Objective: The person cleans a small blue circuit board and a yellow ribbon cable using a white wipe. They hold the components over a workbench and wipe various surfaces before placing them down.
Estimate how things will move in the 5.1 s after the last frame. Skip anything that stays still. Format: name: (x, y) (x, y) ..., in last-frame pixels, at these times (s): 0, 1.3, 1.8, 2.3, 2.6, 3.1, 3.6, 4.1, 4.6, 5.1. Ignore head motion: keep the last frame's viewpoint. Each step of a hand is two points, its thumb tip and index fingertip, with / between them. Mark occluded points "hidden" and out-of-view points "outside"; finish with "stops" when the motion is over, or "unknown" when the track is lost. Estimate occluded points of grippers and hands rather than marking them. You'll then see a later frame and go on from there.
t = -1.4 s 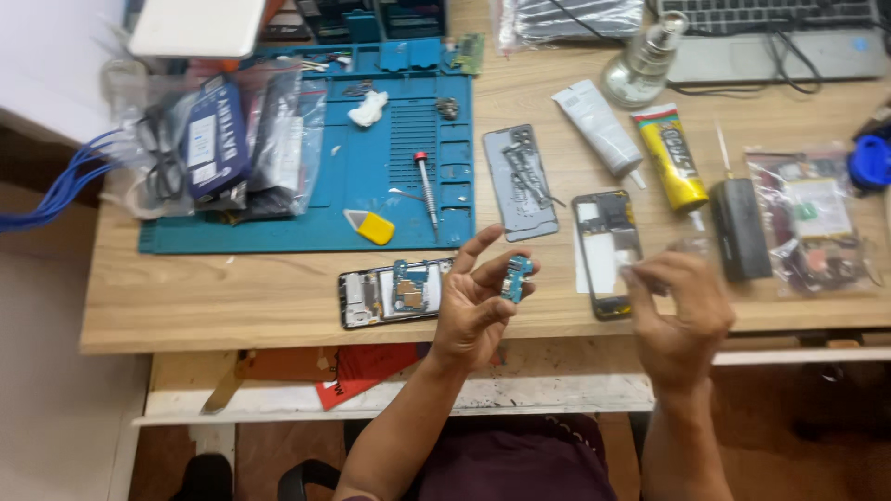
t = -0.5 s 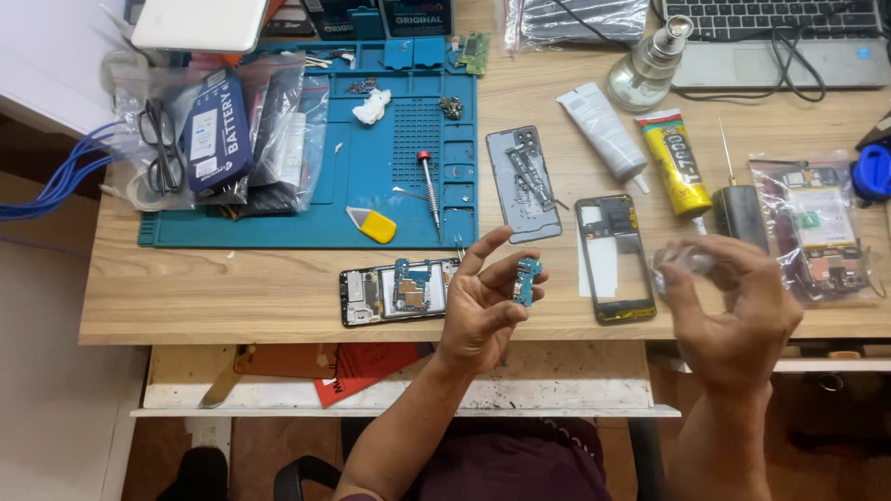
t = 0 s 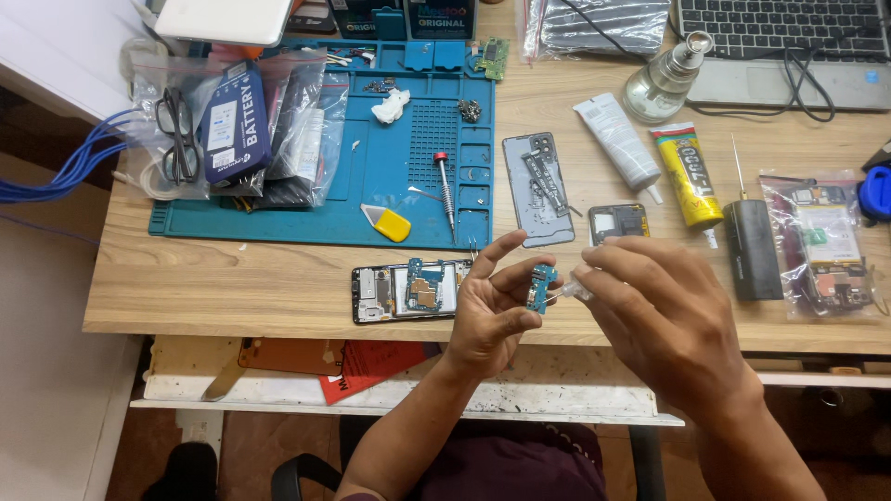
crumpled white wipe: (686, 287) (686, 287) (686, 287) (686, 287) (686, 287) (672, 276) (560, 287) (552, 281) (536, 295) (546, 286)
small clear needle-tip bottle: (579, 287) (573, 281) (618, 265) (741, 242) (710, 244) (692, 241) stops
left hand: (535, 321)/(522, 237) (536, 325)/(525, 240) (538, 328)/(526, 240) (548, 331)/(530, 239) (551, 330)/(531, 240) (536, 319)/(523, 240) (541, 324)/(531, 253) (535, 325)/(524, 266) stops
right hand: (583, 289)/(579, 275) (593, 276)/(574, 274) (612, 260)/(620, 253) (717, 249)/(738, 224) (691, 253)/(712, 228) (674, 290)/(676, 276) (586, 303)/(572, 293) (578, 295)/(562, 288) (557, 320)/(544, 310) (567, 312)/(550, 302)

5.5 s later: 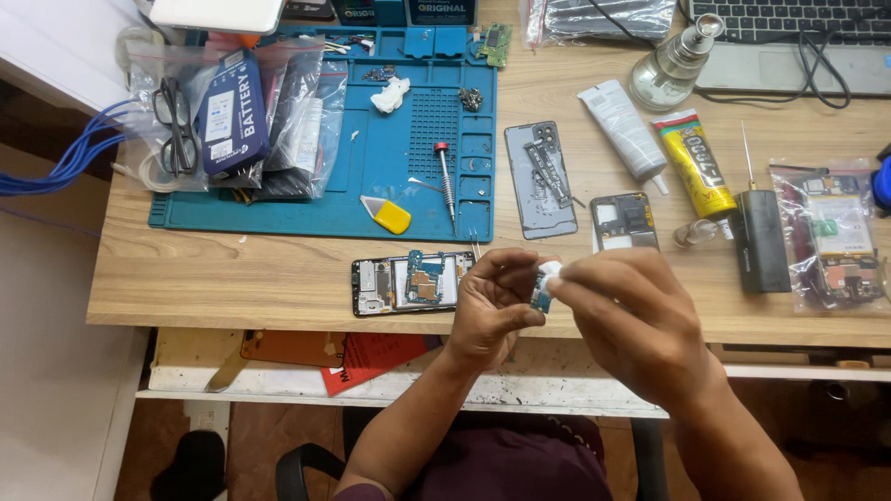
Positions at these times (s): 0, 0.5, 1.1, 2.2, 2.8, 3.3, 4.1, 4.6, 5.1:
small blue circuit board: (540, 291) (542, 289) (544, 300) (539, 285) (535, 290) (536, 294) (529, 291) (524, 296) (521, 300)
crumpled white wipe: (550, 274) (562, 277) (552, 273) (565, 264) (548, 284) (559, 278) (541, 294) (553, 278) (526, 288)
left hand: (544, 321)/(532, 260) (543, 321)/(530, 259) (545, 329)/(534, 264) (543, 318)/(526, 257) (541, 320)/(523, 260) (541, 327)/(522, 265) (535, 323)/(515, 261) stops
right hand: (569, 297)/(554, 287) (578, 304)/(566, 290) (568, 299)/(556, 292) (580, 269)/(572, 292) (566, 287)/(552, 309) (576, 279)/(561, 300) (555, 298)/(542, 318) (571, 272)/(559, 294) (538, 290)/(530, 310)

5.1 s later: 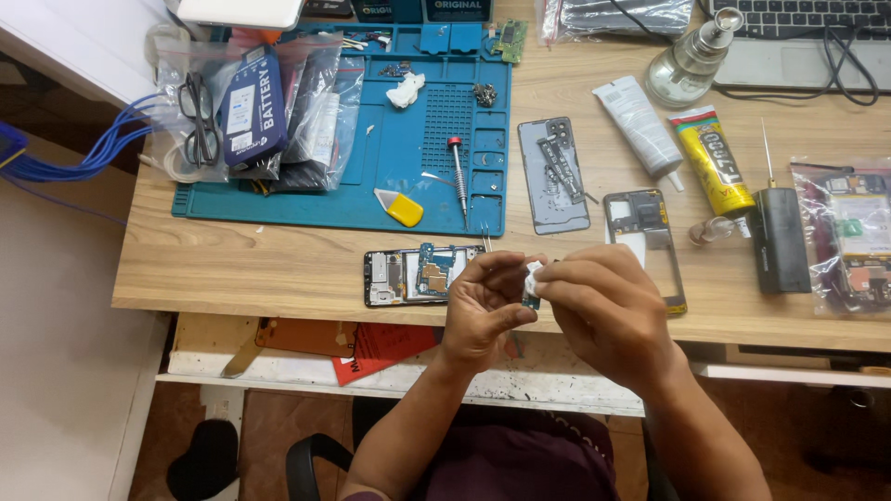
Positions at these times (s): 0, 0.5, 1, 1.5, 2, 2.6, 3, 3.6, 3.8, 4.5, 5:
crumpled white wipe: (535, 277) (562, 259) (536, 274) (660, 267) (699, 267) (626, 276) (595, 271) (579, 264) (591, 272) stops
small clear needle-tip bottle: (714, 230) (714, 230) (714, 230) (714, 230) (714, 230) (714, 230) (714, 230) (714, 230) (714, 230) (723, 237) (605, 268)
yellow ribbon cable: (560, 170) (560, 170) (560, 170) (560, 170) (560, 170) (574, 183) (577, 180) (596, 130) (613, 143) (542, 301) (519, 302)
left hand: (538, 314)/(519, 254) (536, 316)/(520, 255) (542, 315)/(523, 253) (448, 283)/(447, 262) (501, 267)/(504, 239) (561, 175)/(568, 174) (568, 173)/(569, 175) (588, 131)/(593, 132) (609, 148)/(613, 155) (562, 285)/(564, 285) (537, 285)/(551, 281)
right hand: (547, 280)/(538, 298) (577, 258)/(568, 276) (549, 273)/(540, 290) (675, 262)/(684, 274) (740, 269)/(745, 278) (663, 274)/(662, 270) (628, 272)/(626, 271) (605, 268)/(606, 268) (661, 272)/(670, 291) (701, 227)/(731, 225) (615, 270)/(613, 250)

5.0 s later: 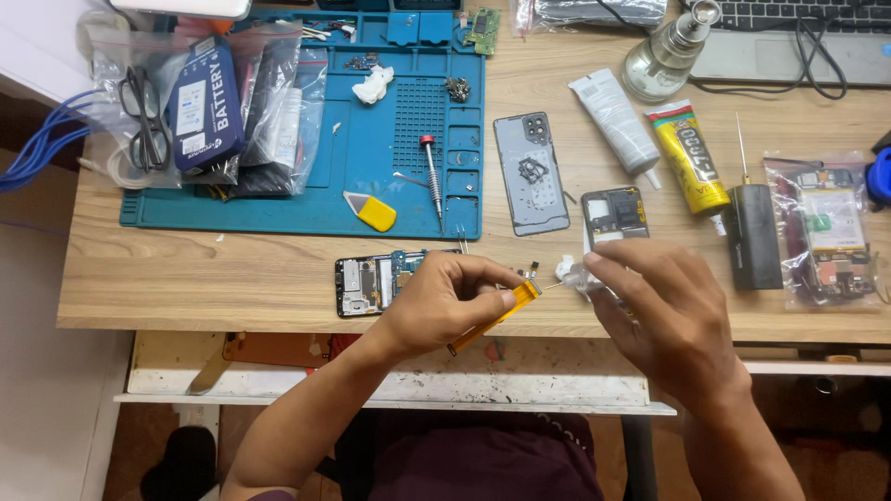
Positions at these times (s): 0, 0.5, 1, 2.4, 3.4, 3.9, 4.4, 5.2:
crumpled white wipe: (568, 270) (568, 270) (568, 270) (568, 270) (568, 270) (564, 267) (545, 288) (533, 278)
small clear needle-tip bottle: (583, 277) (577, 278) (576, 281) (581, 284) (708, 252) (701, 254) stops
right hand: (594, 282)/(592, 263) (582, 275)/(573, 268) (583, 280)/(570, 272) (588, 279)/(573, 272) (688, 261)/(720, 235) (575, 271)/(579, 269) (560, 300)/(551, 297) (552, 281)/(534, 290)

